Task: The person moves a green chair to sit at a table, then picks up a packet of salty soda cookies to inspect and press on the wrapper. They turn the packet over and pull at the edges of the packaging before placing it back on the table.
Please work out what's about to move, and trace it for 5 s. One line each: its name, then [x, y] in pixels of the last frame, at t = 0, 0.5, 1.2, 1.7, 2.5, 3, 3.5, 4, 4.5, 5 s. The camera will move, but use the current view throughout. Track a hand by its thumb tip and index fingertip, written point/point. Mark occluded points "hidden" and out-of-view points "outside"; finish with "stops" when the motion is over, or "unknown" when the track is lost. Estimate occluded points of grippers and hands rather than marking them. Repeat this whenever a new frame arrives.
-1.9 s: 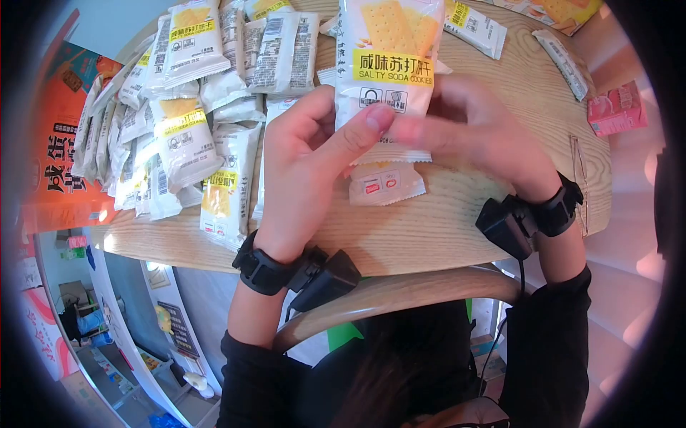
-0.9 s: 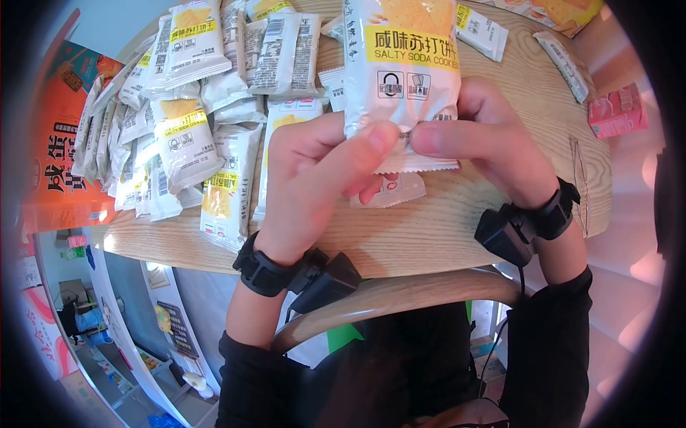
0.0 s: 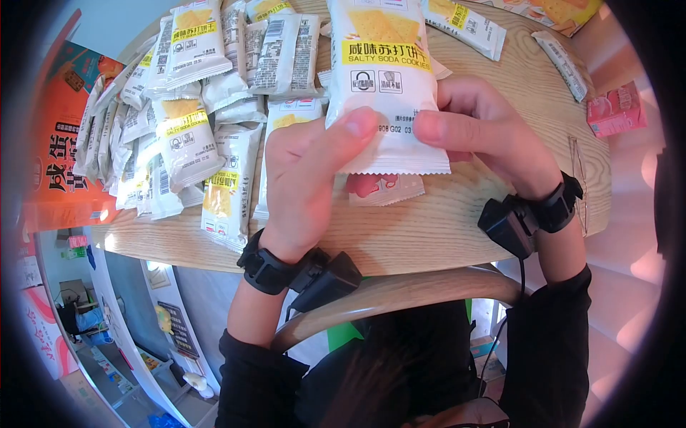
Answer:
white and yellow soda cookie packet: [386, 64] [388, 59] [398, 64] [372, 59] [387, 70] [397, 83] [387, 99] [408, 105] [382, 131] [408, 162]
left hand: [356, 112]/[388, 134] [356, 110]/[380, 108] [400, 130]/[413, 126] [379, 137]/[381, 113] [398, 132]/[405, 113] [389, 124]/[397, 103] [382, 121]/[377, 96] [380, 110]/[385, 97] [377, 127]/[369, 90] [403, 160]/[398, 109]
right hand: [425, 126]/[398, 130] [430, 116]/[403, 112] [423, 108]/[402, 106] [413, 123]/[399, 132] [417, 131]/[396, 120] [414, 105]/[399, 106] [403, 122]/[404, 126] [420, 123]/[427, 145] [405, 131]/[398, 120] [417, 152]/[401, 136]

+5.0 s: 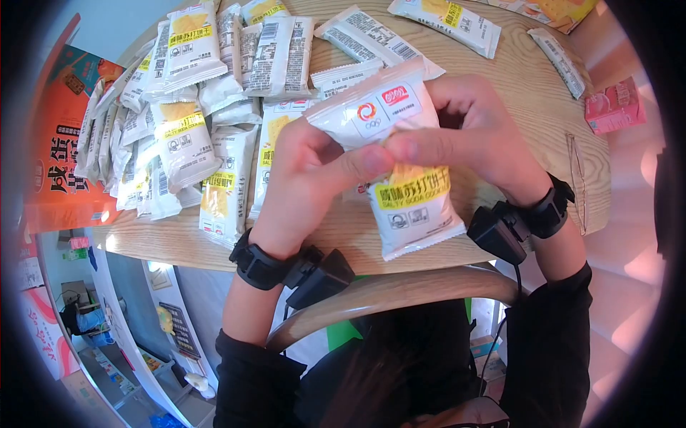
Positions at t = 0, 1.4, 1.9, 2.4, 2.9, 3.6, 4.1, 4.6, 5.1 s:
white and yellow soda cookie packet: [394, 160] [381, 158] [377, 166] [393, 147] [323, 37] [268, 56] [272, 50] [298, 56] [395, 92]
white and yellow soda cookie packet: [447, 18] [447, 18] [447, 18] [447, 18] [447, 18] [463, 12] [432, 15] [457, 11] [460, 14]
left hand: [389, 158]/[386, 108] [375, 112]/[368, 104] [357, 124]/[347, 112] [385, 125]/[351, 73] [331, 113]/[317, 75] [361, 114]/[378, 124] [345, 109]/[321, 74] [275, 100]/[260, 76] [353, 127]/[345, 82]
right hand: [402, 150]/[389, 135] [401, 113]/[394, 93] [398, 127]/[391, 108] [426, 81]/[421, 82] [479, 4]/[453, 14] [476, 27]/[477, 18] [460, 40]/[453, 25] [476, 34]/outside [451, 109]/[410, 79]

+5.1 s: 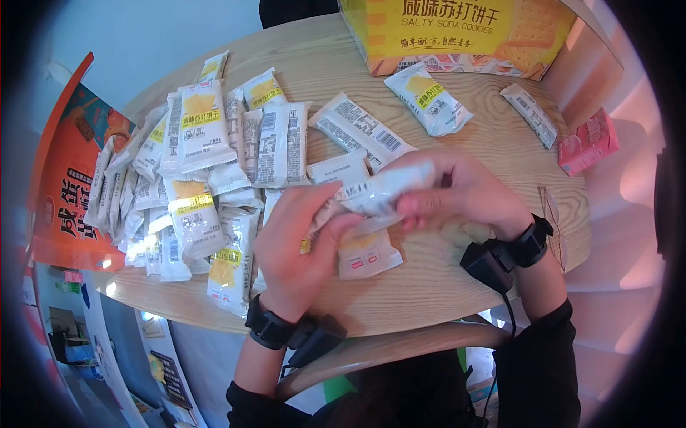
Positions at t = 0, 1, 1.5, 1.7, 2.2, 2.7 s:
white and yellow soda cookie packet: [372, 195] [397, 112] stops
white and yellow soda cookie packet: [530, 114] [527, 110] [504, 114] [500, 93] [381, 209] [347, 188]
left hand: [340, 221]/[333, 188] [362, 230]/[356, 200] [363, 228]/[357, 198] [362, 228]/[356, 203] [395, 264]/[385, 219] [332, 221]/[341, 196]
right hand: [412, 212]/[384, 183] [509, 112]/[528, 100] [502, 121]/[519, 96] [488, 102]/[500, 81] [408, 218]/[395, 198] [403, 273]/[387, 247]

